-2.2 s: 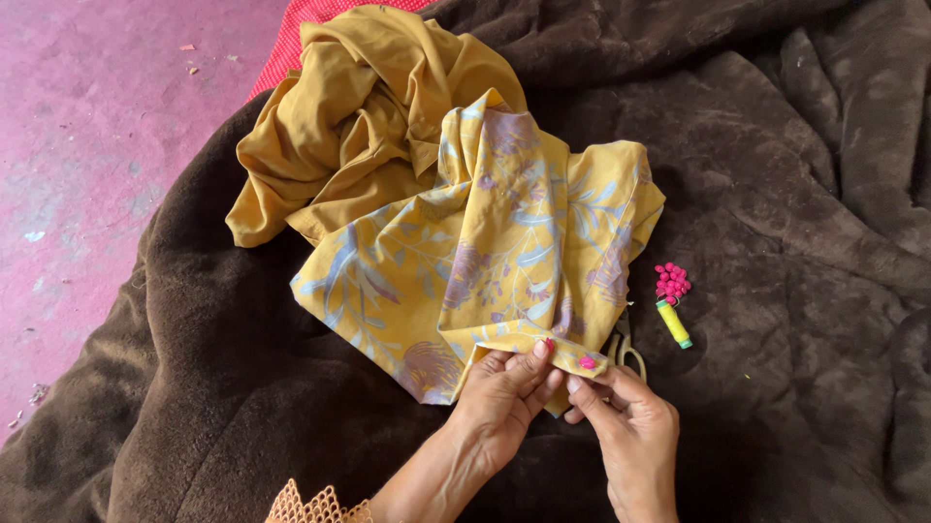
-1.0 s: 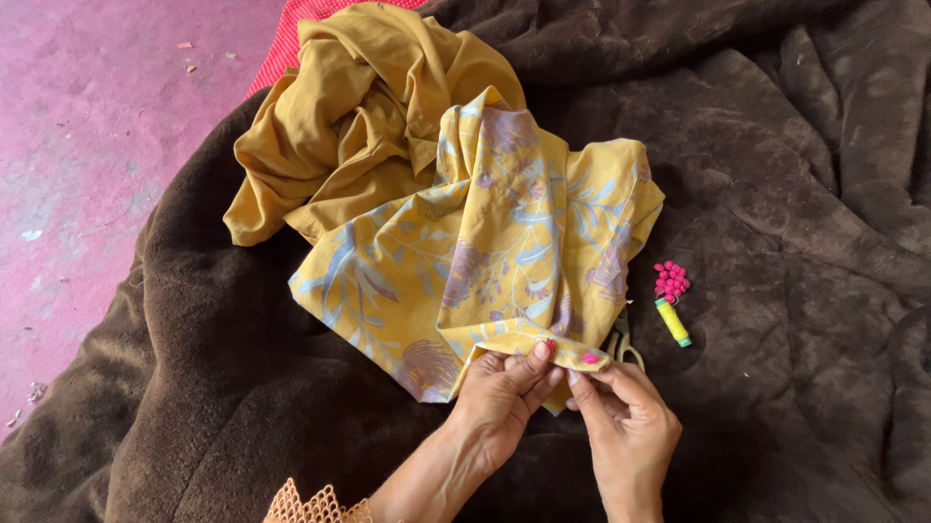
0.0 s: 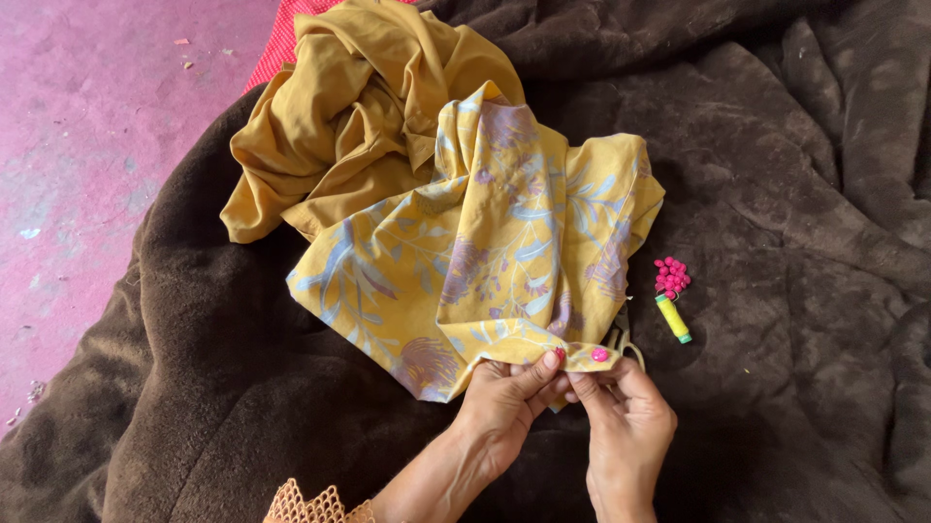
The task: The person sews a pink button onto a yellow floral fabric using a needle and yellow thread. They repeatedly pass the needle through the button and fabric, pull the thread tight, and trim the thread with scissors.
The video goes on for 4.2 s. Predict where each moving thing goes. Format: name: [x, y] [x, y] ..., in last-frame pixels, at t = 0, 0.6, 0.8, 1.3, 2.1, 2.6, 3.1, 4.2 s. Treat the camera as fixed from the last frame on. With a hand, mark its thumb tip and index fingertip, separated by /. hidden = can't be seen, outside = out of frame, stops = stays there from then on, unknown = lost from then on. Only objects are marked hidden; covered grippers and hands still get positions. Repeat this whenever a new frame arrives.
needle with yellow thread: hidden hidden [618, 357] [645, 358] [743, 355] [601, 364] [587, 369] [584, 371]
pink button: [560, 353] [563, 352] [567, 355] [572, 369] stops
left hand: [551, 352]/[556, 347] [555, 352]/[560, 345] [560, 358]/[562, 345] [568, 365]/[571, 356] [566, 372]/[571, 357] [558, 362]/[562, 355] [556, 359]/[562, 356] [562, 365]/[564, 356]
right hand: [575, 367]/[580, 353] [589, 372]/[610, 367] [615, 366]/[623, 345] [672, 356]/[657, 347] [789, 375]/[770, 380] [620, 366]/[621, 346] [600, 379]/[595, 356] [591, 375]/[600, 362]

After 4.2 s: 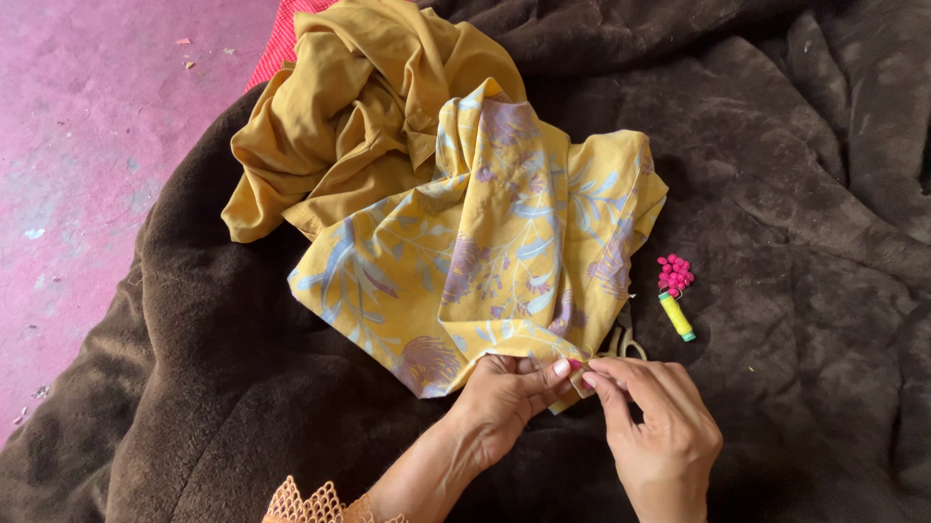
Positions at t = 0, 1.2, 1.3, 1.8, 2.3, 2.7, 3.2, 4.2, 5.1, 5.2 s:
needle with yellow thread: [583, 368] [576, 368] [592, 368] [780, 373] [618, 360] [593, 373] [588, 372] [580, 369] [585, 363] [585, 362]
left hand: [561, 361]/[564, 352] [578, 381]/[563, 360] [578, 380]/[563, 360] [581, 377]/[567, 350] [583, 382]/[564, 351] [580, 382]/[557, 351] [580, 384]/[559, 355] [579, 382]/[555, 357] [552, 329]/[535, 337] [554, 338]/[535, 313]
right hand: [591, 372]/[600, 358] [583, 365]/[585, 355] [601, 360]/[600, 352] [805, 378]/[823, 374] [637, 367]/[633, 347] [607, 375]/[600, 359] [611, 377]/[596, 359] [596, 370]/[590, 354] [599, 358]/[593, 347] [599, 359]/[585, 349]

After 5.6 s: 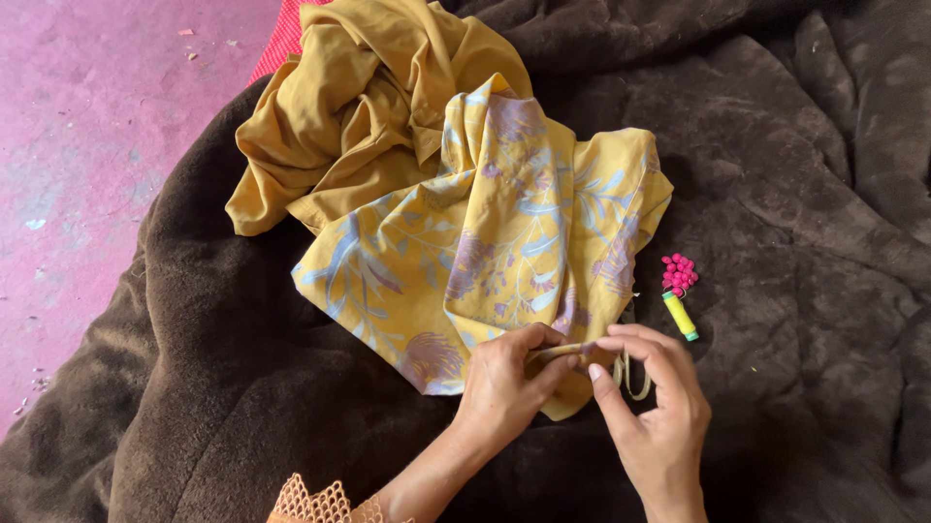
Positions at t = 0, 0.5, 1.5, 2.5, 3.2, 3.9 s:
needle with yellow thread: [592, 359] [591, 357] [865, 410] [595, 360] [613, 378] [722, 440]
left hand: [572, 360]/[563, 344] [577, 366]/[563, 349] [555, 352]/[542, 342] [561, 339]/[596, 370] [545, 339]/[558, 349] [518, 323]/[524, 325]
right hand: [599, 366]/[610, 340] [595, 356]/[602, 345] [842, 412]/[841, 434] [604, 364]/[607, 350] [642, 376]/[634, 367] [741, 435]/[736, 426]

